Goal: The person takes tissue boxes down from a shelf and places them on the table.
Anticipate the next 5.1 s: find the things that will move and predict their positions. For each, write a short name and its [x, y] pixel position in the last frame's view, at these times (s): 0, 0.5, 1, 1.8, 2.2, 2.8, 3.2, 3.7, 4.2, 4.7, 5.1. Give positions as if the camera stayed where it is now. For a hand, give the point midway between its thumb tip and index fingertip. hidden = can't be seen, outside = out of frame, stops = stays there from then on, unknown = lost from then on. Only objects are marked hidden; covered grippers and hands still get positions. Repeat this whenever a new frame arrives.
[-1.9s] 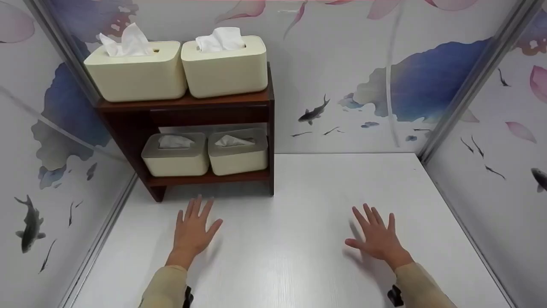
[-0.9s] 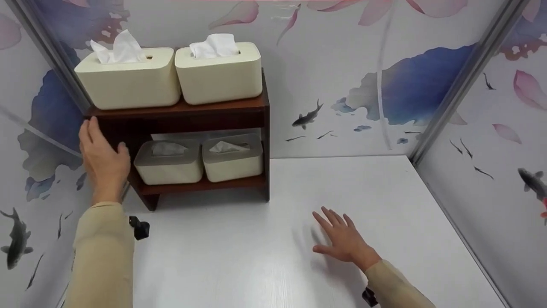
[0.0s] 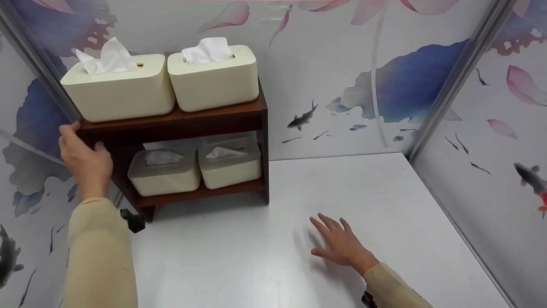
brown wooden shelf: [184, 132] [194, 133] [217, 131] [258, 125] [270, 125] [284, 128] stops
cream tissue box: [215, 78] [224, 77] [250, 75] [296, 71] [307, 72] [325, 74] [329, 74] stops
cream tissue box: [119, 87] [129, 89] [158, 87] [210, 82] [222, 85] [239, 88] [243, 84] stops
left hand: [95, 133] [101, 134] [130, 133] [182, 129] [192, 133] [208, 139] [211, 133] [211, 132] [215, 132] [222, 129] [224, 129]

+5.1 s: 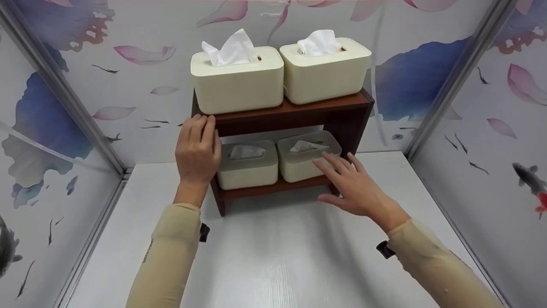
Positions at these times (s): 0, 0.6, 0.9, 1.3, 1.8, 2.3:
left hand: [219, 124] [224, 124] [225, 123] [228, 124] stops
right hand: [319, 181] [330, 132] [330, 116] [329, 92] [317, 71] [305, 54]

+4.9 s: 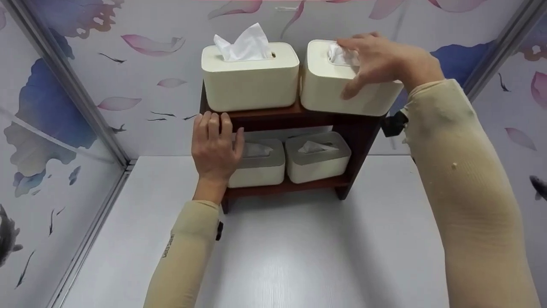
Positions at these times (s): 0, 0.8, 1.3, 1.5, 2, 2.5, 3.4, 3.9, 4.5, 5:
cream tissue box: [352, 77] [371, 91] [373, 128] [372, 144] [365, 171] [363, 192] [383, 215] [383, 218] [410, 216] [421, 214]
right hand: [343, 69] [359, 86] [366, 127] [364, 142] [357, 169] [357, 190] [377, 213] [378, 215] [404, 213] [417, 208]

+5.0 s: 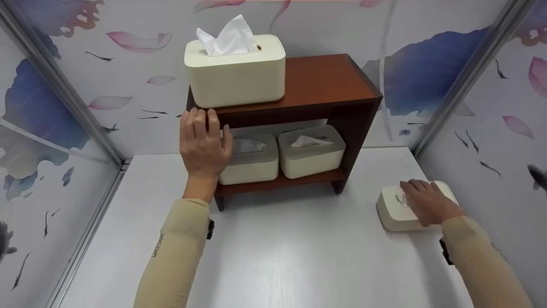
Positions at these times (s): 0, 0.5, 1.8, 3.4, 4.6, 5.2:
cream tissue box: [417, 206] [417, 207] [420, 206] [438, 205] stops
right hand: [413, 200] [417, 197] [420, 202] [344, 209] [295, 176] [291, 127]

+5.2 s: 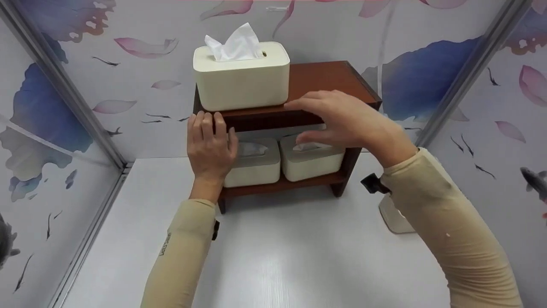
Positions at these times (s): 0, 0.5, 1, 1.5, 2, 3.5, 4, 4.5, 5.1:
cream tissue box: [242, 76] [242, 76] [242, 76] [243, 76] [243, 76] [245, 78] [257, 74] [275, 78] [289, 110]
right hand: [296, 129] [294, 85] [278, 70] [261, 68] [248, 67] [251, 77] [261, 75] [277, 76] [294, 107]

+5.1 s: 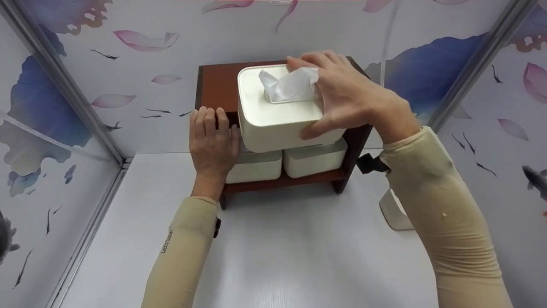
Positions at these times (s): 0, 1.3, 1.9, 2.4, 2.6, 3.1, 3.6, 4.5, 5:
cream tissue box: [293, 106] [306, 187] [319, 212] [339, 215] [346, 213] [357, 209] stops
right hand: [298, 103] [311, 185] [321, 209] [338, 211] [346, 209] [358, 206] [365, 202] stops

